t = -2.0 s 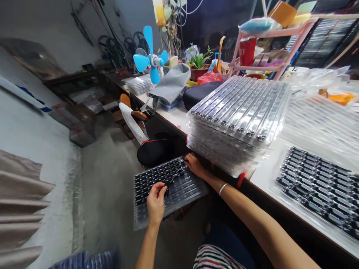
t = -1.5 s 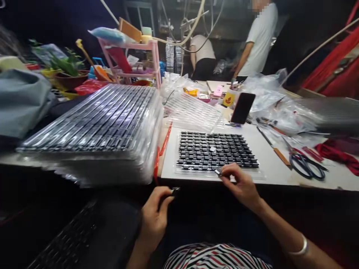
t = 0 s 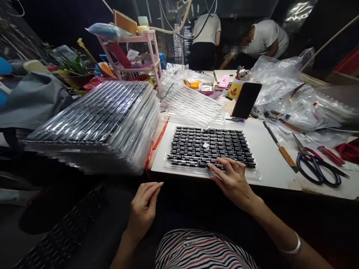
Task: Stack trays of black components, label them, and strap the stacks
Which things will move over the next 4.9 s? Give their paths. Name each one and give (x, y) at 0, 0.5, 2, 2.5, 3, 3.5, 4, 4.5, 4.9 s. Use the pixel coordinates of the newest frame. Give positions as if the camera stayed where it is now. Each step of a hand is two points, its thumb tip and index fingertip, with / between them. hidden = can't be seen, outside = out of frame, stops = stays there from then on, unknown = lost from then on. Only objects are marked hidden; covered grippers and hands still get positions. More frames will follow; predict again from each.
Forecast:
small black component: hidden hidden hidden hidden hidden (213, 196) (245, 170) hidden hidden
small black component: hidden hidden hidden hidden hidden hidden (218, 188) (234, 184) hidden
left hand: (157, 192)/(163, 184) (155, 195)/(160, 187) (109, 179)/(106, 178) (96, 190)/(99, 188) (98, 189)/(103, 190) (210, 196)/(216, 189) (217, 191)/(222, 184) (228, 195)/(230, 177) (183, 164)/(176, 148)
right hand: (215, 175)/(209, 166) (232, 171)/(228, 165) unknown

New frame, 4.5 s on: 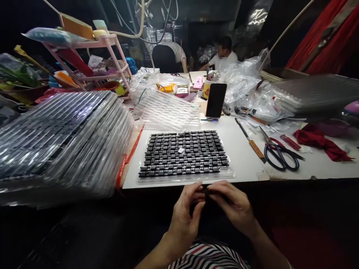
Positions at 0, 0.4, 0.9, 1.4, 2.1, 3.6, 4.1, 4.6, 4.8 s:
clear ribbed plastic tray lid: (167, 111) (167, 111) (167, 111) (167, 111) (167, 111) (217, 85) (203, 126) (191, 160) (183, 157)
left hand: (201, 204)/(201, 184) (155, 178)/(145, 161) (151, 180)/(141, 163) (139, 171)/(133, 158) (138, 168)/(135, 156) (151, 128)/(152, 129) (115, 147)/(133, 146) (142, 156)/(142, 148) (143, 154)/(140, 146)
right hand: (217, 195)/(210, 188) (236, 172)/(232, 162) (232, 171)/(232, 160) (178, 151)/(181, 151) (214, 128)/(213, 130) (267, 114)/(263, 106) unknown

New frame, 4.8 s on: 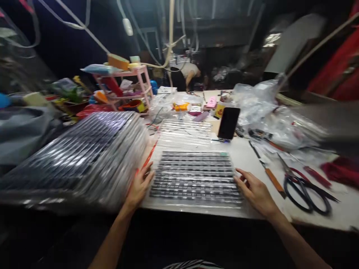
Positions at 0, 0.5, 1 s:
left hand: (156, 171)/(154, 162) (158, 167)/(153, 158) (164, 171)/(162, 162)

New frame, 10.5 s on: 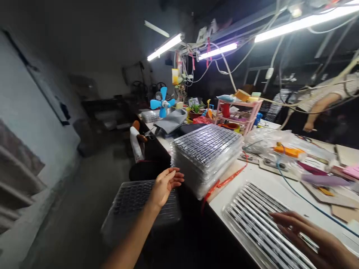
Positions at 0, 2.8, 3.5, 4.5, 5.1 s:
lidded tray of black components: hidden hidden hidden (251, 191) outside
left hand: (177, 171)/(179, 170) (178, 169)/(179, 163) (179, 161)/(180, 157) (187, 167)/(198, 157) (188, 172)/(200, 164)

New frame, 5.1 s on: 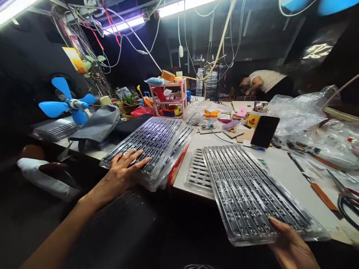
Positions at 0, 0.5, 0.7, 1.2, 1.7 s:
stack of filled clear trays: (150, 148) (151, 145) (149, 147) (150, 151) (146, 142)
lidded tray of black components: (252, 194) (235, 187) stops
left hand: (138, 174)/(148, 159) (152, 174)/(145, 152) (153, 170)/(148, 153) (128, 170)/(137, 160) (139, 155)/(142, 150)
right hand: (272, 219)/(267, 214) (197, 247)/(190, 219) (190, 132)/(191, 129) (192, 119)/(190, 126) (181, 119)/(182, 121)

